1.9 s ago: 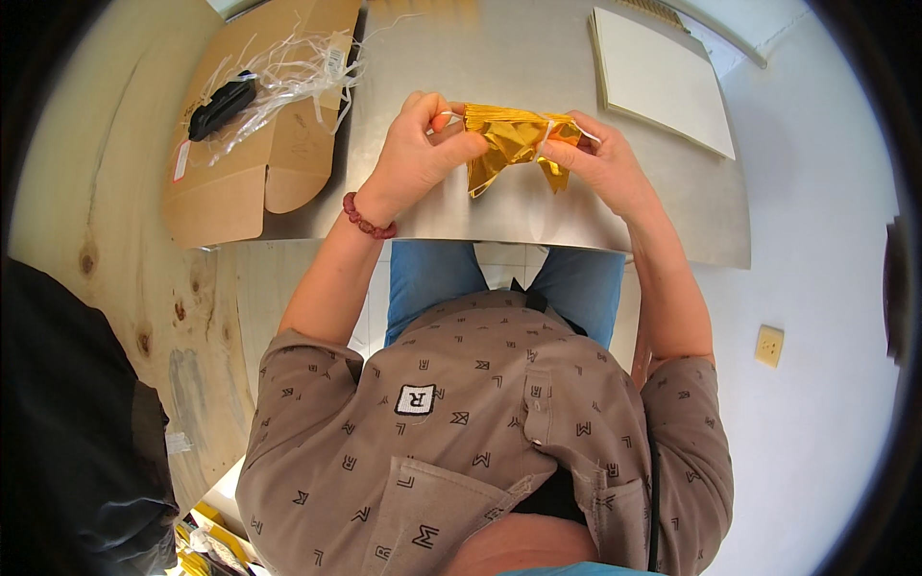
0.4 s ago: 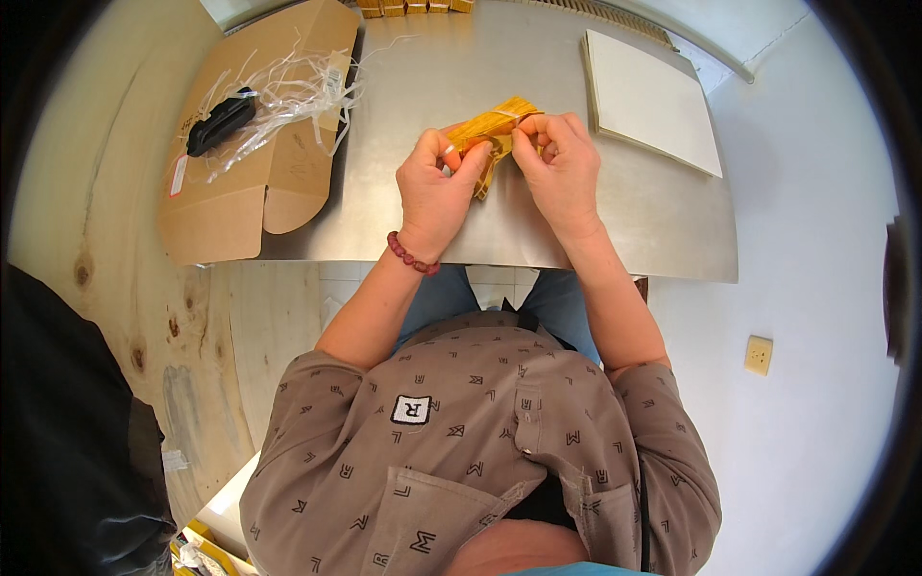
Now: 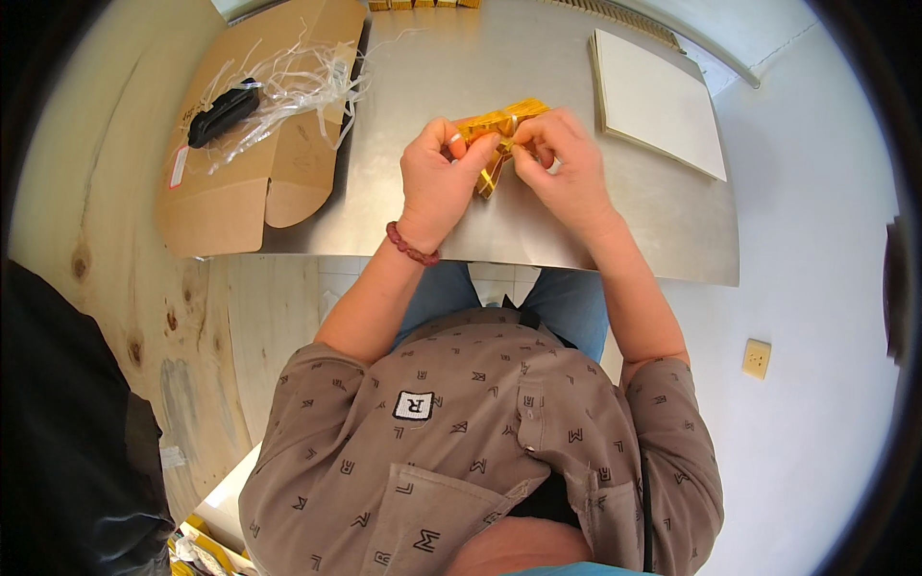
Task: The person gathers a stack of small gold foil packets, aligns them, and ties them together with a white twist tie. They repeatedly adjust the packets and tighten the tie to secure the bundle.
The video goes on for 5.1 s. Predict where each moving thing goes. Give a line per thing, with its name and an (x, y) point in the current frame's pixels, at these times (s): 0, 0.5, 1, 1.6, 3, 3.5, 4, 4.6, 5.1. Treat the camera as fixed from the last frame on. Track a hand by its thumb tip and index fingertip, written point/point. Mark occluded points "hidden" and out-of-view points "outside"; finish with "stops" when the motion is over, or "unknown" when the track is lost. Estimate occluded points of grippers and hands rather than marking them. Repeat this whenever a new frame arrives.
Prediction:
tied bundle of gold foil packets: (497, 137) (493, 142) (456, 164) (495, 161) (480, 142) (483, 139) (487, 139) stops
left hand: (489, 139)/(457, 156) (439, 122)/(464, 121) (396, 140)/(418, 131) (482, 143)/(443, 156) (475, 136)/(447, 159) (474, 134)/(449, 156) (482, 139)/(456, 159) stops
right hand: (530, 147)/(525, 133) (570, 157)/(561, 143) (574, 159)/(574, 162) (518, 150)/(532, 144) (496, 140)/(505, 134) (498, 138)/(502, 133) (501, 139)/(509, 144) (506, 139)/(523, 129) (513, 134)/(530, 128)

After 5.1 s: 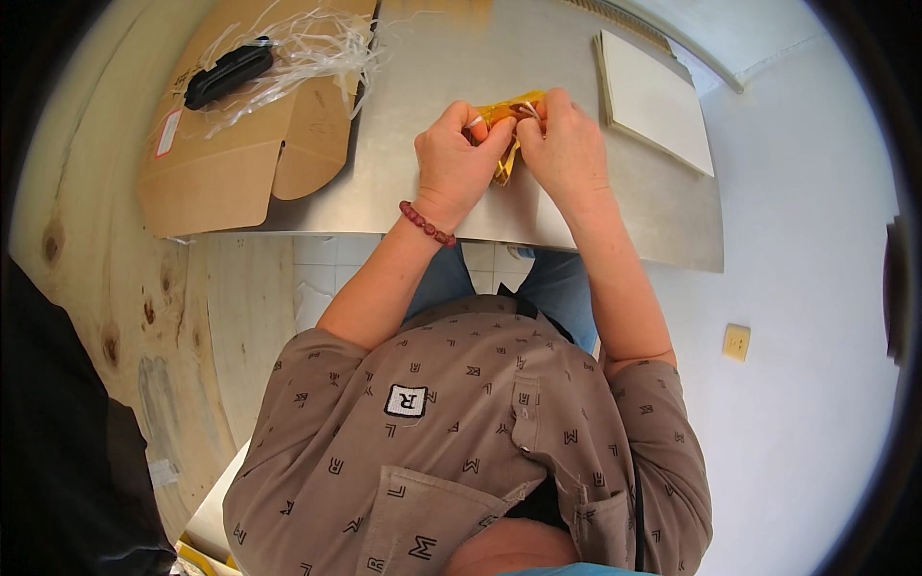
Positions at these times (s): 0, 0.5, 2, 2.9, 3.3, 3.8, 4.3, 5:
tied bundle of gold foil packets: (509, 125) (508, 126) (514, 127) (519, 135) (524, 136) (522, 138) (520, 138) (510, 114)
right hand: (530, 119)/(545, 116) (533, 125)/(540, 126) (541, 126)/(554, 119) (564, 112)/(563, 117) (569, 111)/(571, 118) (548, 114)/(547, 122) (549, 104)/(548, 115) (517, 126)/(522, 130)

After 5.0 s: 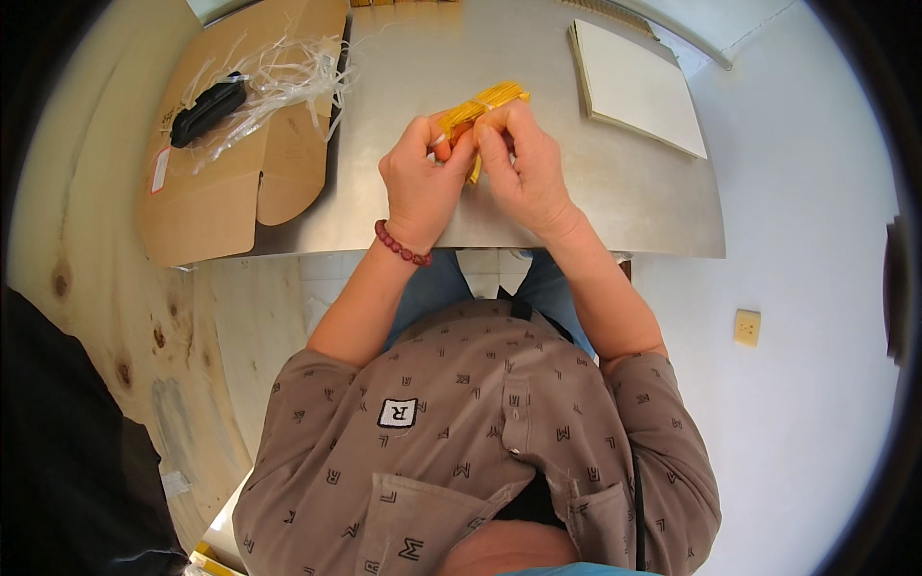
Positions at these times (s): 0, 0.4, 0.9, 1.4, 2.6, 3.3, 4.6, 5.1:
tied bundle of gold foil packets: (480, 118) (484, 141) (479, 140) (481, 142) (514, 266) (482, 185) (502, 141) (491, 137)
left hand: (472, 134)/(456, 128) (479, 171)/(459, 148) (493, 186)/(458, 146) (487, 182)/(454, 152) (503, 268)/(512, 232) (477, 210)/(447, 135) (494, 176)/(441, 99) (492, 170)/(431, 89)
right hand: (486, 129)/(492, 133) (491, 152)/(508, 160) (484, 155)/(501, 151) (483, 164)/(499, 153) (512, 227)/(437, 184) (543, 212)/(533, 129) (546, 168)/(559, 99) (543, 171)/(577, 148)

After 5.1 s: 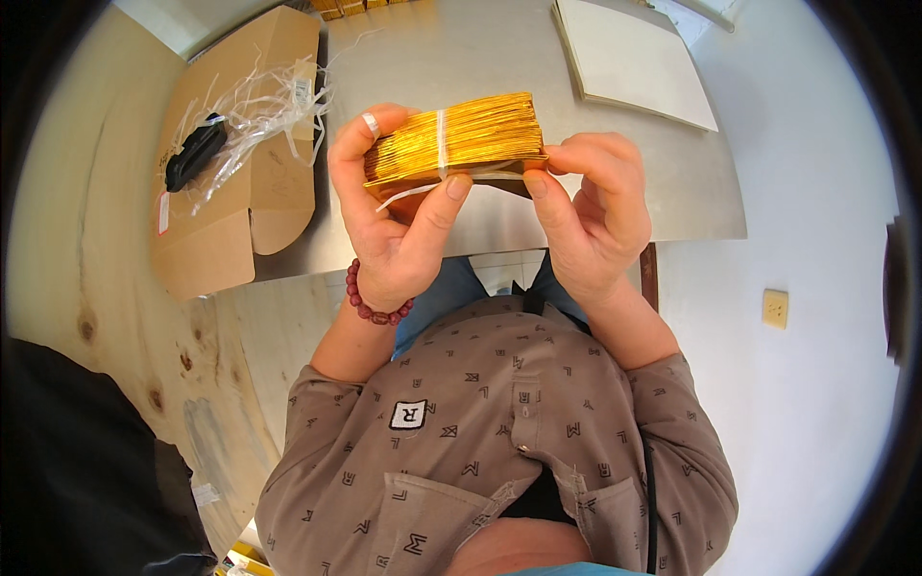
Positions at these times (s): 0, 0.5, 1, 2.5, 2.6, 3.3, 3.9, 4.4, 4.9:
tied bundle of gold foil packets: (452, 150) (467, 154) (488, 142) (465, 137) (464, 138) (459, 154) (485, 182) (490, 188) (494, 190)
left hand: (461, 184)/(382, 110) (476, 186)/(404, 99) (491, 169)/(417, 72) (468, 147)/(485, 115) (468, 147)/(484, 115) (458, 142)/(476, 118) (497, 174)/(512, 158) (517, 192)/(517, 172) (520, 189)/(520, 167)
right hand: (518, 176)/(546, 149) (535, 176)/(558, 159) (520, 158)/(527, 100) (481, 158)/(502, 102) (481, 159)/(502, 104) (513, 184)/(505, 130) (519, 146)/(520, 139) (518, 139)/(525, 138) (512, 173)/(511, 166)

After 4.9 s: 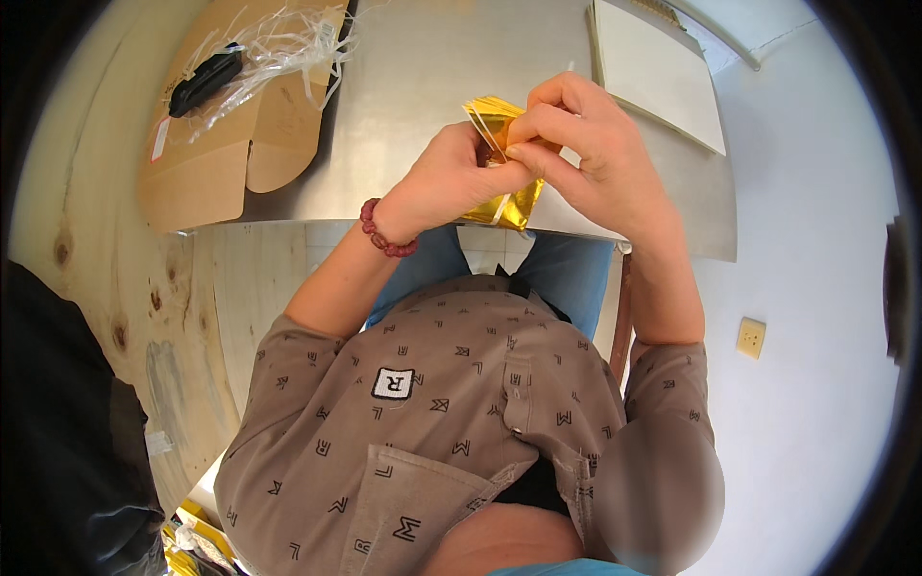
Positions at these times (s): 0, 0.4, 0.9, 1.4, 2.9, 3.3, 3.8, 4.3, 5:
tied bundle of gold foil packets: (507, 161) (513, 167) (504, 170) (487, 181) (473, 147) (461, 150) (454, 155) (461, 159) (467, 152)
left hand: (532, 165)/(533, 146) (539, 160)/(542, 156) (519, 172)/(531, 159) (519, 175)/(511, 178) (473, 158)/(469, 132) (461, 136)/(460, 138) (434, 120)/(441, 130) (494, 129)/(492, 134) (493, 128)/(490, 137)
right hand: (530, 147)/(530, 140) (533, 128)/(536, 121) (582, 115)/(569, 119) (527, 155)/(518, 139) (486, 138)/(485, 136) (488, 142)/(476, 130) (488, 153)/(471, 130) (487, 149)/(473, 136) (546, 107)/(517, 95)

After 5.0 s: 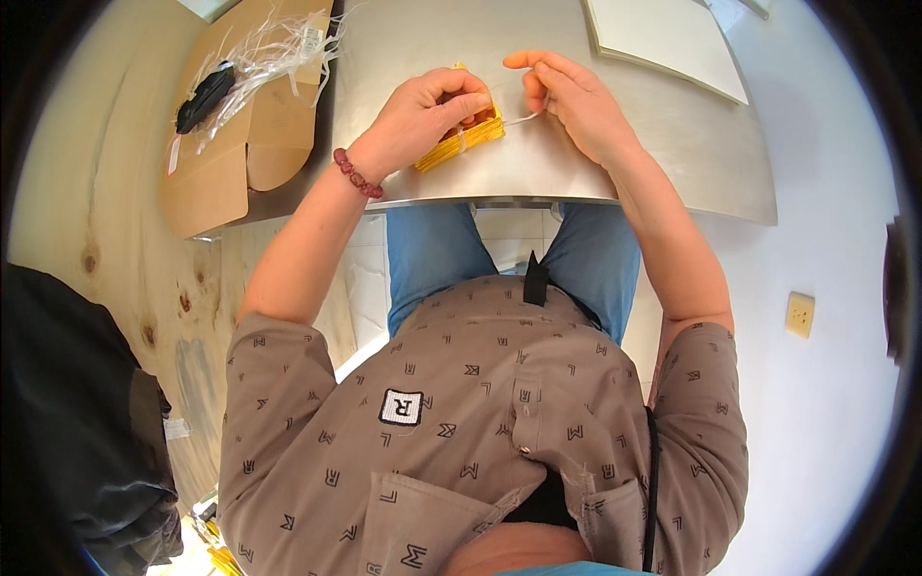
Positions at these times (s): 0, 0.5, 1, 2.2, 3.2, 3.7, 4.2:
left hand: (483, 98)/(484, 109) (479, 94)/(480, 107) (483, 97)/(485, 97) (484, 90)/(484, 101) (475, 96)/(477, 89) (477, 98)/(472, 92) (474, 102)/(465, 100)
right hand: (537, 70)/(506, 64) (520, 43)/(509, 33) (455, 66)/(441, 57) (506, 99)/(497, 93) (487, 87)/(465, 80) (497, 87)/(492, 82) (501, 87)/(501, 86)

